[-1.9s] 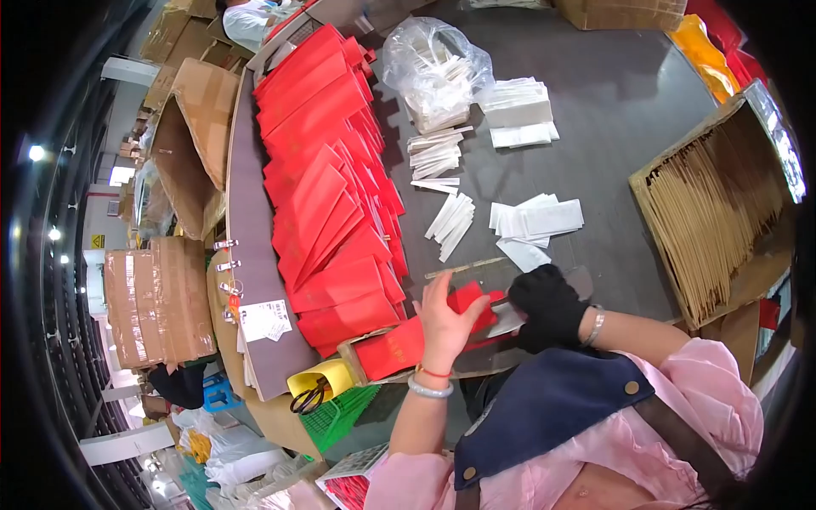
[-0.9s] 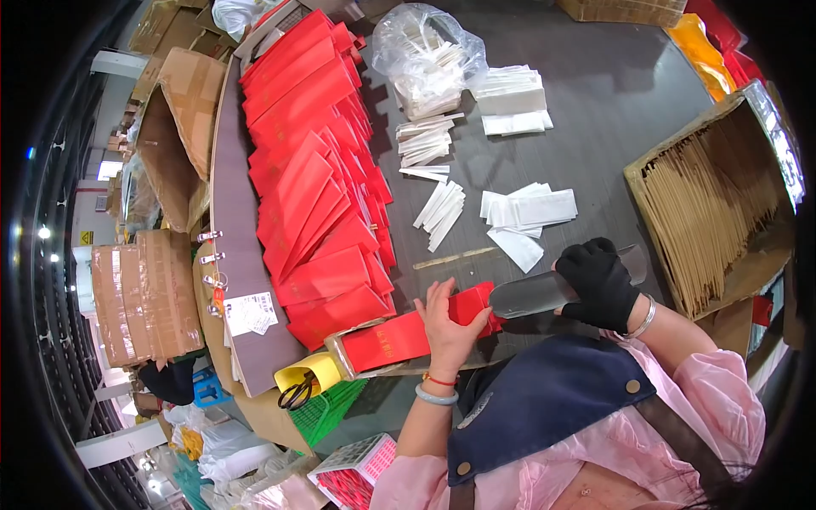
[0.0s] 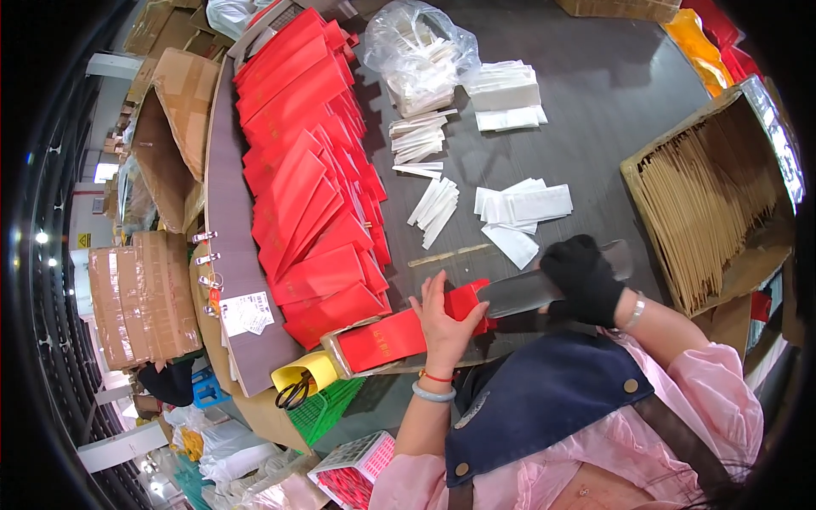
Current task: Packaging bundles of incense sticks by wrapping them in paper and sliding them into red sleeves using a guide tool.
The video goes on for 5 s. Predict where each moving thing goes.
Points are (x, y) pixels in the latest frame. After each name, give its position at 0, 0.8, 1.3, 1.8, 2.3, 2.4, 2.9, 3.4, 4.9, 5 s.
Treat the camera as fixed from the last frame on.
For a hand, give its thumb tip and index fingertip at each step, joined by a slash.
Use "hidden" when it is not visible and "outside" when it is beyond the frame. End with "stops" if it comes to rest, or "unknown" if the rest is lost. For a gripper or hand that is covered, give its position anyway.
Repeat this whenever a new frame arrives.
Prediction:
metal guide tool: (541, 287) (586, 266) (586, 266) (586, 266) (586, 266) (586, 266) (586, 266) (586, 266) (558, 287) (550, 292)
red paper sleeve: (407, 333) (480, 315) (480, 315) (480, 315) (480, 315) (480, 315) (428, 326) (433, 322) (331, 280) (331, 280)
pair of wooden sticks: hidden hidden (735, 197) (618, 225) (593, 210) (588, 218) (535, 288) hidden hidden hidden
folded white paper: hidden hidden hidden (538, 205) (540, 203) (536, 213) (519, 295) hidden hidden hidden
left hand: (483, 306)/(444, 275) (446, 249)/(441, 243) (446, 252)/(440, 247) (515, 216)/(511, 202) (518, 217)/(514, 209) (517, 232)/(513, 226) (490, 326)/(479, 290) (502, 306)/(509, 267) (484, 312)/(460, 305) (483, 309)/(456, 297)
right hand: (547, 310)/(541, 268) (714, 238)/(719, 225) (734, 229)/(730, 221) (614, 252)/(608, 245) (614, 240)/(607, 233) (614, 246)/(608, 236) (580, 274)/(573, 267) (514, 309)/(508, 276) (571, 309)/(564, 267) (560, 314)/(553, 272)

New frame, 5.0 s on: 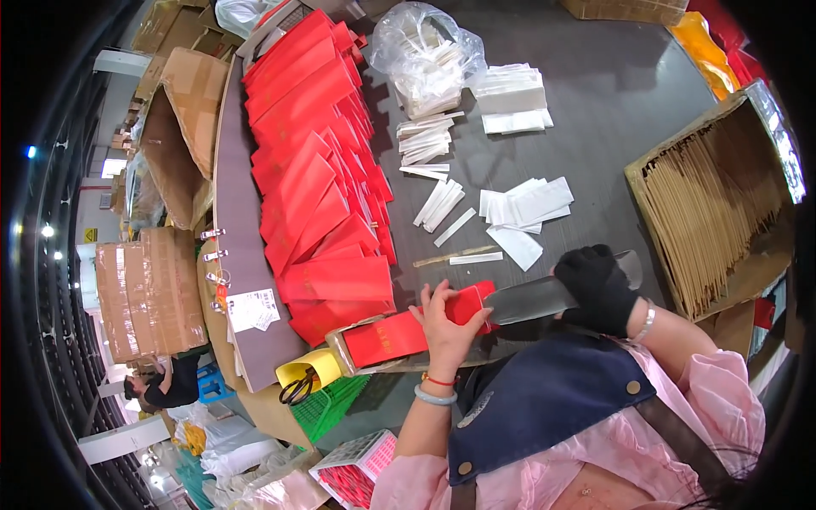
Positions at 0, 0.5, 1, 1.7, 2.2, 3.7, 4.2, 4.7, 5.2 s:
red paper sleeve: (412, 330) (450, 326) (450, 326) (430, 327) (430, 327) (325, 275) stops
pair of wooden sticks: hidden hidden hidden hidden hidden hidden hidden (703, 205) (587, 222)
folded white paper: hidden hidden (544, 200) (530, 294) (516, 292) hidden hidden hidden hidden
left hand: (486, 310)/(460, 298) (465, 260)/(461, 258) (524, 215)/(519, 200) (501, 318)/(495, 287) (507, 317)/(497, 277) (448, 243)/(438, 235) (458, 231)/(452, 229) (484, 224)/(480, 218) (527, 244)/(519, 234)
right hand: (562, 317)/(556, 275) (692, 224)/(700, 208) (716, 241)/(722, 229) (584, 288)/(578, 274) (572, 265)/(573, 258) (609, 256)/(616, 226) (713, 247)/(719, 236) (697, 235)/(695, 227) (618, 242)/(614, 236)

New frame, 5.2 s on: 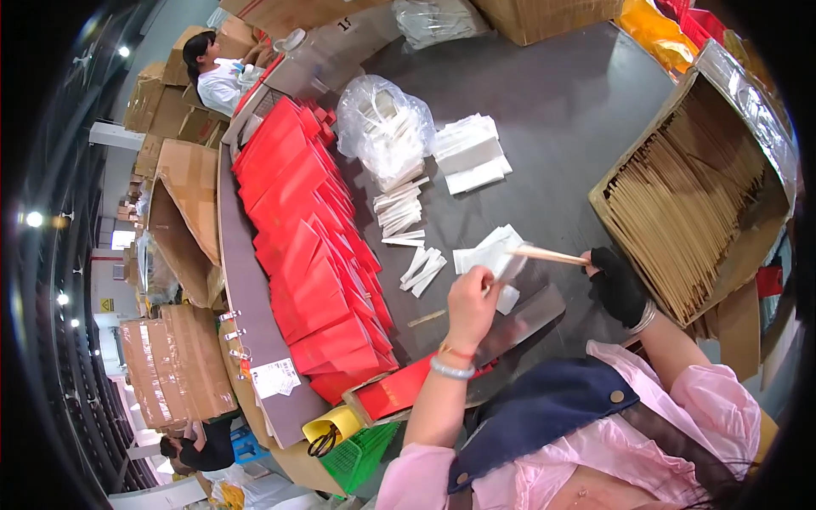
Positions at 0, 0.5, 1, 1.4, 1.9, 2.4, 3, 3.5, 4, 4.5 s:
metal guide tool: (522, 321) (522, 321) (548, 291) (522, 307) (499, 341) (510, 322) (510, 322) (510, 322) (510, 322) (504, 305)
red paper sleeve: (408, 385) (414, 385) (424, 377) (322, 335) (322, 335) (322, 335) hidden hidden hidden hidden
red paper sleeve: hidden hidden hidden (432, 371) (405, 381) (401, 381) (401, 381) (410, 379) (411, 381) (350, 362)
pair of wooden sticks: (553, 256) (519, 328) hidden hidden hidden hidden hidden hidden hidden hidden
folded white paper: (505, 265) (504, 336) hidden hidden hidden hidden hidden hidden hidden hidden
folded white paper: hidden hidden hidden hidden hidden hidden (491, 256) (511, 327) (507, 328) hidden
left hand: (500, 291)/(491, 284) (490, 367)/(470, 336) (491, 351)/(489, 319) (418, 342)/(401, 325) (475, 349)/(433, 331) (425, 289)/(423, 287) (475, 273)/(464, 262) (497, 351)/(482, 332) (496, 358)/(475, 324) (414, 349)/(416, 333)
right hand: (588, 268)/(583, 263) (557, 308)/(549, 302) (511, 340)/(501, 317) (544, 319)/(536, 282) (511, 360)/(497, 324) (681, 223)/(686, 204) (707, 228)/(710, 214) (563, 310)/(549, 301) (541, 300)/(544, 294) (537, 324)/(531, 283)

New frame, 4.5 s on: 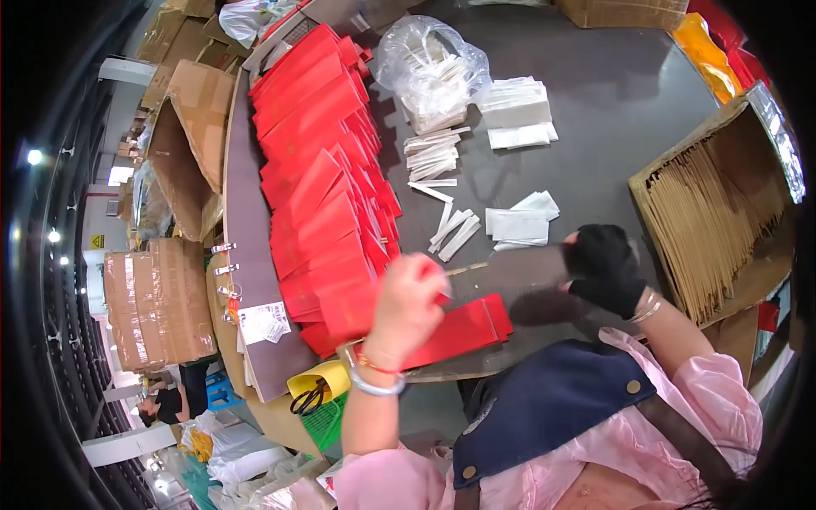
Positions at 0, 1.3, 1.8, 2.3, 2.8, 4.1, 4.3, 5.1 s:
metal guide tool: (551, 266) (550, 289) (550, 289) (550, 289) (550, 289) (532, 305) (515, 313) (555, 292)
red paper sleeve: (370, 305) (328, 276) (328, 276) hidden hidden hidden hidden hidden
red paper sleeve: (449, 334) (449, 334) (449, 334) (430, 336) (442, 334) (325, 276) (325, 276) hidden
pair of wooden sticks: hidden hidden (738, 197) (544, 291) hidden hidden hidden hidden
folded white paper: (520, 226) (520, 226) (516, 229) (527, 301) hidden hidden hidden hidden
left hand: (433, 303)/(440, 285) (465, 247)/(464, 247) (498, 241)/(493, 227) (499, 330)/(485, 297) (511, 319)/(507, 281) (496, 318)/(454, 288) (478, 283)/(456, 258) (489, 230)/(486, 225)
right hand: (565, 297)/(567, 254) (722, 255)/(726, 239) (728, 241)/(725, 230) (590, 285)/(580, 272) (533, 310)/(530, 296) (535, 328)/(532, 288) (532, 317)/(528, 275) (720, 250)/(724, 240)

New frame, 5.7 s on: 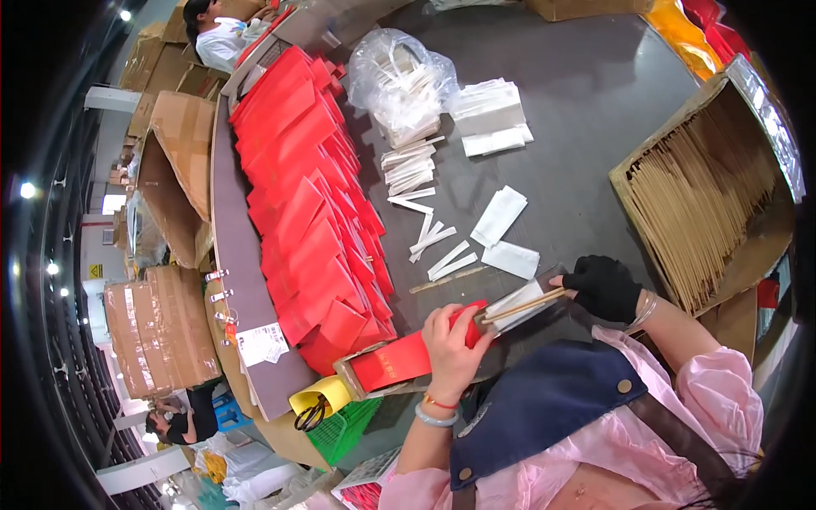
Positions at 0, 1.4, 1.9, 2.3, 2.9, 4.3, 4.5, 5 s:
metal guide tool: (535, 300) (544, 289) (520, 303) (520, 303) (520, 303) (522, 299) (545, 269) (526, 307)
red paper sleeve: hidden (409, 357) (406, 356) (406, 356) (406, 356) (400, 349) (311, 286) hidden
red paper sleeve: hidden hidden hidden hidden hidden hidden (430, 346) (404, 360)
narrow white paper packet: (449, 259) (449, 259) (449, 259) (465, 236) hidden hidden hidden hidden
left hand: (490, 336)/(475, 308) (480, 327)/(429, 305) (459, 287)/(436, 269) (461, 245)/(458, 246) (494, 237)/(482, 228) (461, 334)/(468, 316) (400, 308)/(386, 286) (479, 328)/(432, 304)
right hand: (573, 293)/(560, 283) (555, 311)/(546, 271) (528, 313)/(520, 270) (710, 232)/(712, 218) (722, 224)/(722, 218) (539, 317)/(530, 278) (556, 295)/(558, 249) (530, 334)/(526, 291)

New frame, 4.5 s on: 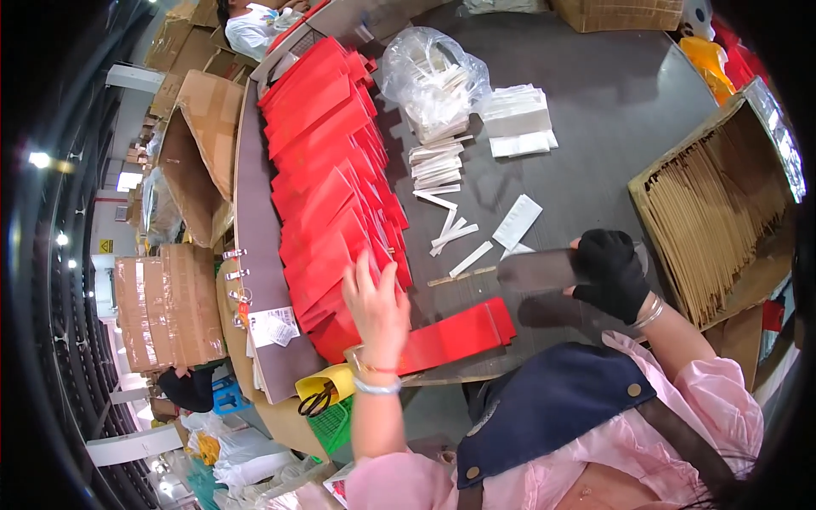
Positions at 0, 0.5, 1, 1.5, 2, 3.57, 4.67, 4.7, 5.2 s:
metal guide tool: (561, 270) (540, 307) (543, 302) (543, 302) (543, 302) (543, 302) (555, 302) (549, 303) (517, 326)
red paper sleeve: (444, 338) (418, 348) (436, 349) (436, 349) (436, 349) (436, 347) hidden hidden hidden
red paper sleeve: hidden hidden hidden hidden hidden hidden (420, 349) (418, 349) (455, 339)
pair of wooden sticks: hidden hidden hidden hidden (691, 190) (538, 299) hidden hidden hidden
folded white paper: (516, 222) (516, 222) (516, 222) (516, 222) (522, 226) (529, 307) hidden hidden hidden
left hand: (417, 297)/(405, 274) (492, 325)/(447, 298) (454, 267)/(450, 260) (489, 238)/(484, 236) (504, 240)/(492, 237) (518, 337)/(506, 298) (493, 323)/(447, 296) (492, 323)/(446, 296) (476, 283)/(457, 264)
right hand: (572, 296)/(577, 251) (542, 333)/(541, 291) (667, 249)/(676, 224) (716, 249)/(719, 240) (710, 235)/(709, 223) (570, 292)/(563, 283) (562, 323)/(557, 283) (558, 324)/(553, 286) (514, 299)/(515, 268)

